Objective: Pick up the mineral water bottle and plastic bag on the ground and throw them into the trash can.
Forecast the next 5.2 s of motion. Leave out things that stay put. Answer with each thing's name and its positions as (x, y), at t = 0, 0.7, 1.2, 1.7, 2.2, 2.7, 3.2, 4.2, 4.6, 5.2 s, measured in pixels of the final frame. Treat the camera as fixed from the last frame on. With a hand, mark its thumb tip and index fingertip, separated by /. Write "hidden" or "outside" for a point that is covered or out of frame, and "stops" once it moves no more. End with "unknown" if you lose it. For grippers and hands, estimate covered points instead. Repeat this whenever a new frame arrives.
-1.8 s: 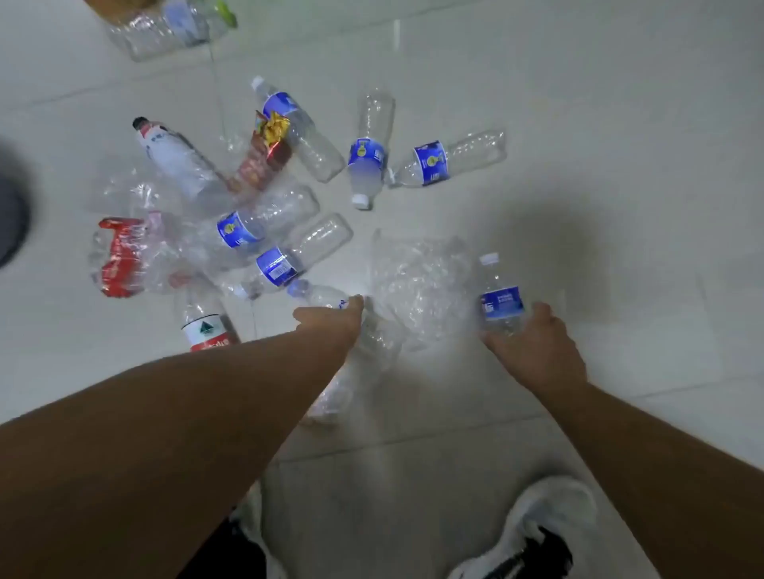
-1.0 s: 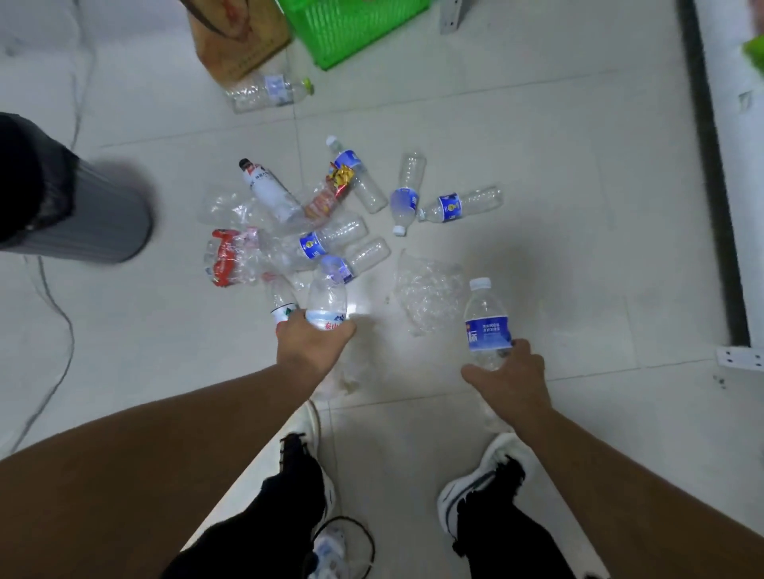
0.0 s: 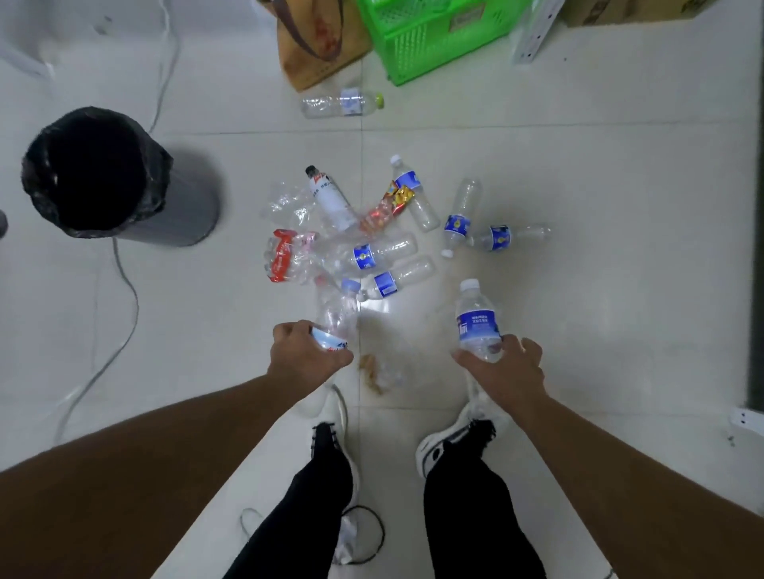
clear water bottle with light blue cap: (331, 334) (408, 356) (370, 344) (228, 295) (49, 326) outside outside outside outside (40, 132)
water bottle with blue label and white cap: (480, 338) (454, 319) (477, 315) (388, 270) (261, 255) (225, 199) (129, 202) (42, 154) hidden hidden
crumpled clear plastic bag: (444, 313) (471, 309) (482, 330) (405, 316) (310, 304) (306, 270) (224, 268) (124, 224) (132, 199) (125, 193)
clear plastic bag with yellow residue: (384, 371) (398, 366) (384, 349) (297, 341) (192, 358) (160, 340) (108, 332) (35, 261) (71, 223) (94, 203)
left hand: (350, 357)/(320, 336) (422, 367)/(400, 344) (385, 364)/(354, 341) (258, 307)/(224, 295) (85, 323)/(90, 327) (37, 300)/(31, 313) outside outside outside (22, 149)/(31, 146)
right hand: (451, 352)/(490, 349) (439, 329)/(460, 318) (458, 336)/(489, 328) (355, 305)/(404, 291) (214, 275)/(277, 267) (194, 236)/(249, 211) (86, 227)/(156, 222) (7, 153)/(75, 158) (63, 165)/(77, 173) (110, 206)/(114, 220)

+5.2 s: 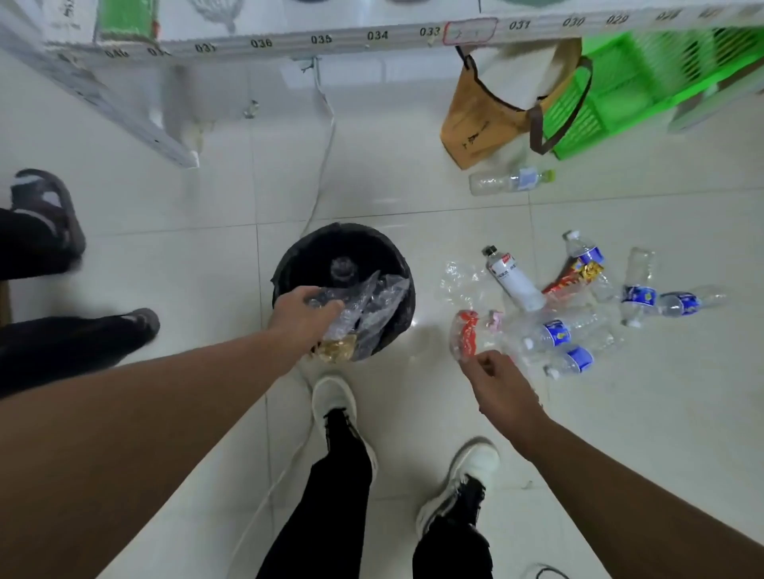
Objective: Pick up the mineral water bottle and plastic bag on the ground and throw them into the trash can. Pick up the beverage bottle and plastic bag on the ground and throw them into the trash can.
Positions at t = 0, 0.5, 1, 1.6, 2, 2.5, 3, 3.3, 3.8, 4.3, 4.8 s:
clear plastic bag with yellow residue: (343, 322) (320, 309) stops
water bottle with red cap and red-white label: (525, 396) (525, 396) (525, 396) (525, 396) (525, 396) (528, 399) (617, 420) (659, 413) (639, 369) (571, 328) (572, 327)
crushed clear bottle with red label: (467, 334) (467, 334) (467, 334) (467, 334) (467, 334) (466, 355) (483, 376) (493, 359) (493, 333) (475, 314) (470, 314)
small clear plastic bag: (462, 282) (462, 282) (462, 282) (462, 282) (462, 282) (462, 282) (462, 282) (462, 282) (462, 282) (462, 282) (487, 294)
left hand: (341, 297)/(321, 284) (423, 330)/(401, 298) (562, 390)/(533, 346) (557, 416)/(526, 368) (525, 388)/(511, 343) (475, 363)/(475, 333) (498, 390)/(484, 359) (517, 375)/(491, 336) (520, 341)/(496, 300) (497, 321)/(482, 291) (481, 315)/(476, 310)
right hand: (464, 357)/(466, 371) (546, 391)/(548, 389) (698, 456)/(690, 445) (696, 479)/(694, 465) (584, 442)/(599, 425) (519, 411)/(535, 397) (610, 433)/(626, 422) (661, 433)/(674, 418) (630, 376)/(650, 367) (571, 331)/(580, 321) (570, 330)/(590, 323)

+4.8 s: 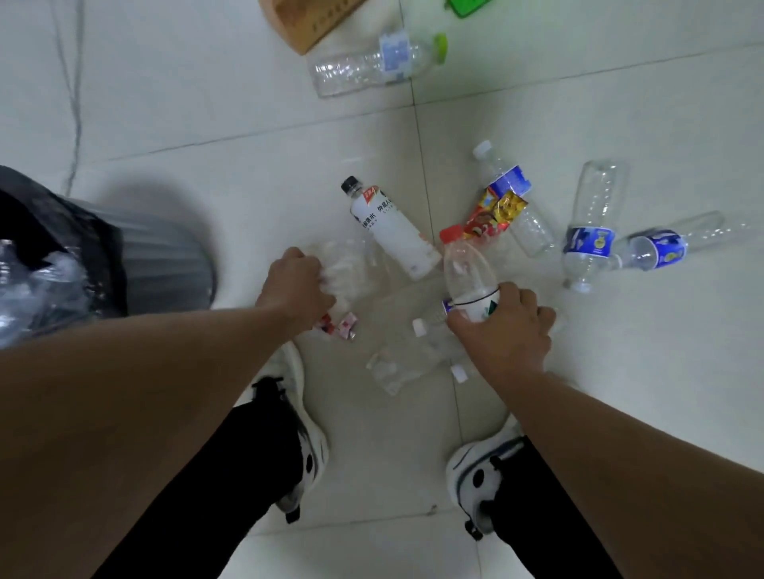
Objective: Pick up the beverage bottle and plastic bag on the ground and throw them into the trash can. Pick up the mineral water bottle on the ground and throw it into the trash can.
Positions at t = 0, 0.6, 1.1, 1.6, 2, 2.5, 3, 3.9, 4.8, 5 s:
water bottle with red cap and red-white label: (475, 301) (538, 391) (340, 437) (232, 391) (151, 345) outside stops
crushed clear bottle with red label: (334, 290) (231, 376) (28, 470) (81, 360) (47, 331) (43, 322) (39, 314) stops
small clear plastic bag: (346, 260) (235, 294) outside (30, 313) (12, 279) (64, 294) stops
left hand: (324, 296)/(317, 288) (146, 418)/(101, 410) outside outside outside outside outside (498, 508)/(446, 373) (448, 347)/(436, 304) (462, 326)/(454, 296)
right hand: (452, 314)/(492, 298) (473, 514)/(582, 446) outside/(241, 499) outside/(85, 421) outside outside (268, 568)/(410, 434) outside (545, 374)/(568, 368) (510, 331)/(533, 341)

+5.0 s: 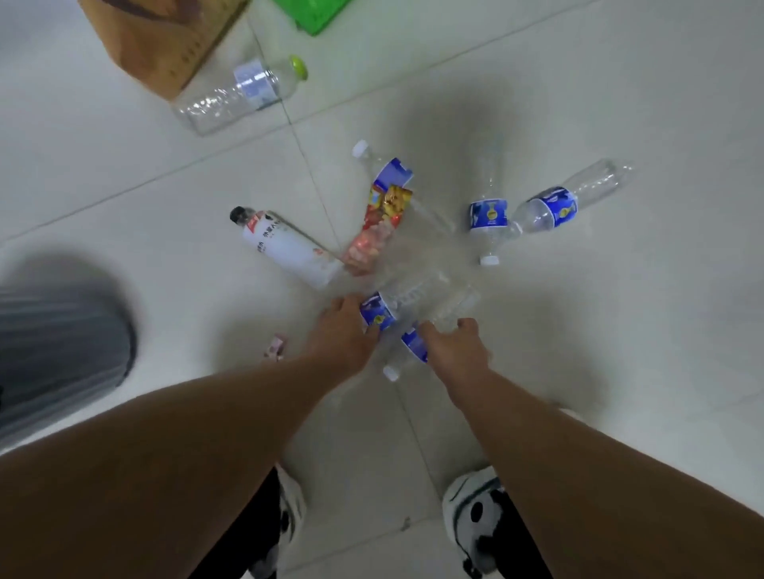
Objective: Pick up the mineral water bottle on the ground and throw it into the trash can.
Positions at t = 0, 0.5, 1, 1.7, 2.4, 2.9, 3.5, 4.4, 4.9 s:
water bottle with blue label and white cap: (396, 301) (394, 309) (229, 375) (218, 370) (232, 395) (257, 442) (372, 380) (27, 424) outside
water bottle with blue label and white cap: (432, 332) (487, 367) (521, 424) (385, 365) (440, 372) (502, 470) (462, 375) (371, 434) (203, 473)
large transparent plastic bag: (388, 272) (388, 272) (388, 272) (388, 272) (421, 338) (480, 372) (446, 325) (333, 356) (168, 383)
small transparent plastic wrapper: hidden hidden (326, 386) (326, 386) (326, 386) (326, 386) (341, 362) outside outside
left hand: (375, 326)/(366, 297) (392, 352)/(370, 316) (234, 463)/(200, 407) (235, 419)/(207, 394) (246, 447)/(221, 416) (266, 528)/(229, 468) (371, 416)/(353, 386) (55, 517)/(46, 465) outside
right hand: (421, 320)/(455, 326) (464, 354)/(497, 359) (480, 432)/(537, 420) (351, 394)/(380, 357) (411, 412)/(447, 376) (458, 505)/(514, 473) (430, 380)/(461, 368) (240, 480)/(350, 429) outside/(102, 537)

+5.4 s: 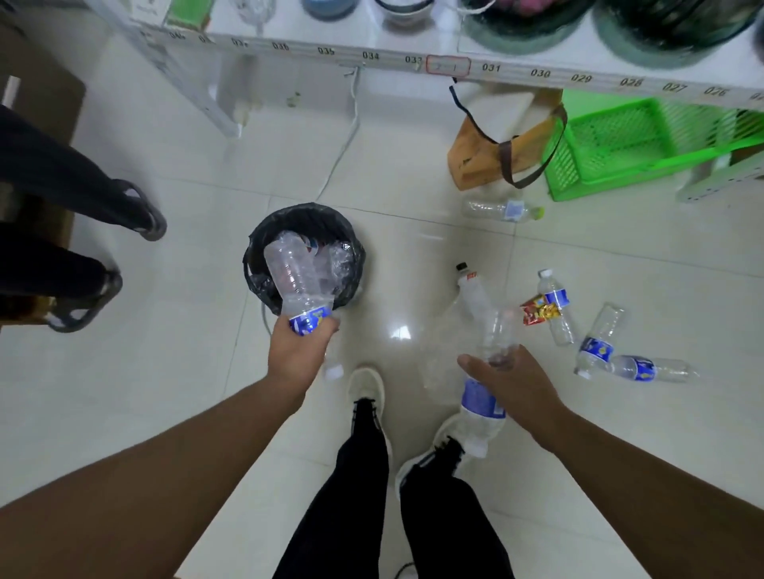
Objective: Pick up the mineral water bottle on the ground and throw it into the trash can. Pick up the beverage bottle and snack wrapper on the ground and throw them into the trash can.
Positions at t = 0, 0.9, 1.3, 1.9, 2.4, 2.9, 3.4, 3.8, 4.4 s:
water bottle with blue label and white cap: (302, 296) (275, 251) (267, 259) hidden hidden hidden hidden hidden hidden
water bottle with blue label and white cap: (489, 376) (353, 314) (301, 272) stops
large transparent plastic bag: (460, 340) (334, 280) (335, 259) (340, 271) stops
small transparent plastic wrapper: (320, 281) (259, 243) hidden hidden hidden hidden hidden hidden hidden
left hand: (337, 324)/(320, 320) (289, 281)/(269, 259) (244, 252)/(245, 241) (300, 302)/(300, 263) (416, 376)/(406, 329) (515, 406)/(493, 353) (512, 385)/(481, 340) (493, 336)/(463, 298) (509, 323)/(477, 300)
right hand: (458, 357)/(485, 372) (312, 280)/(341, 290) (302, 262)/(316, 263) (360, 326)/(390, 320) (480, 443)/(517, 431) (577, 528)/(603, 509) (581, 486)/(609, 472) (604, 394)/(633, 389) (614, 367)/(634, 362)

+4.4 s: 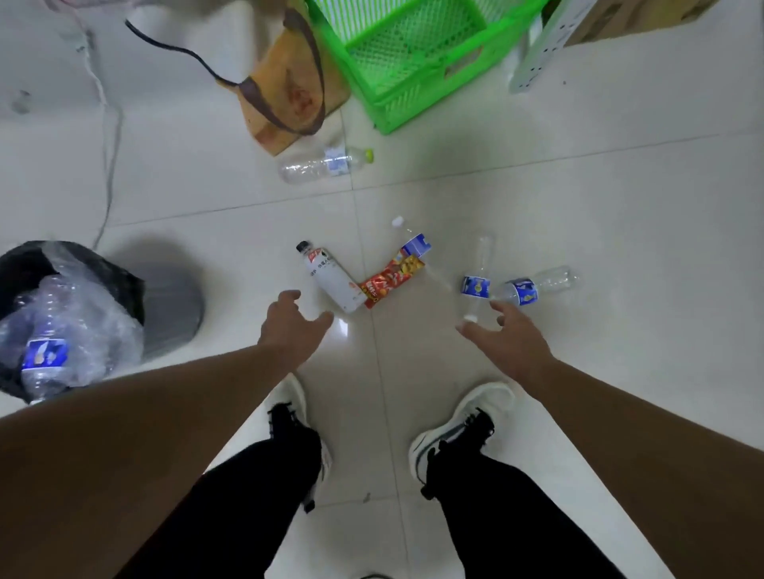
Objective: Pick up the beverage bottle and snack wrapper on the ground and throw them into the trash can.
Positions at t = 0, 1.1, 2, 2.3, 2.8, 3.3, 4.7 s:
white beverage bottle with black cap: (332, 277) (256, 303) (138, 431) (188, 378) (276, 297) (246, 302) outside
water bottle with blue label and white cap: (477, 277) (470, 325) (366, 356) (351, 329) (355, 273) (359, 285) (20, 318)
red and yellow snack wrapper: (392, 278) (392, 278) (392, 278) (392, 278) (371, 272) (384, 269) (44, 323)
left hand: (333, 311)/(297, 292) (284, 319)/(244, 294) (162, 446)/(125, 415) (204, 397)/(180, 364) (292, 306)/(269, 290) (267, 321)/(238, 295) outside
right hand: (454, 325)/(486, 304) (443, 354)/(475, 349) (345, 404)/(388, 367) (328, 372)/(359, 343) (335, 292)/(367, 271) (346, 314)/(376, 289) outside/(44, 314)

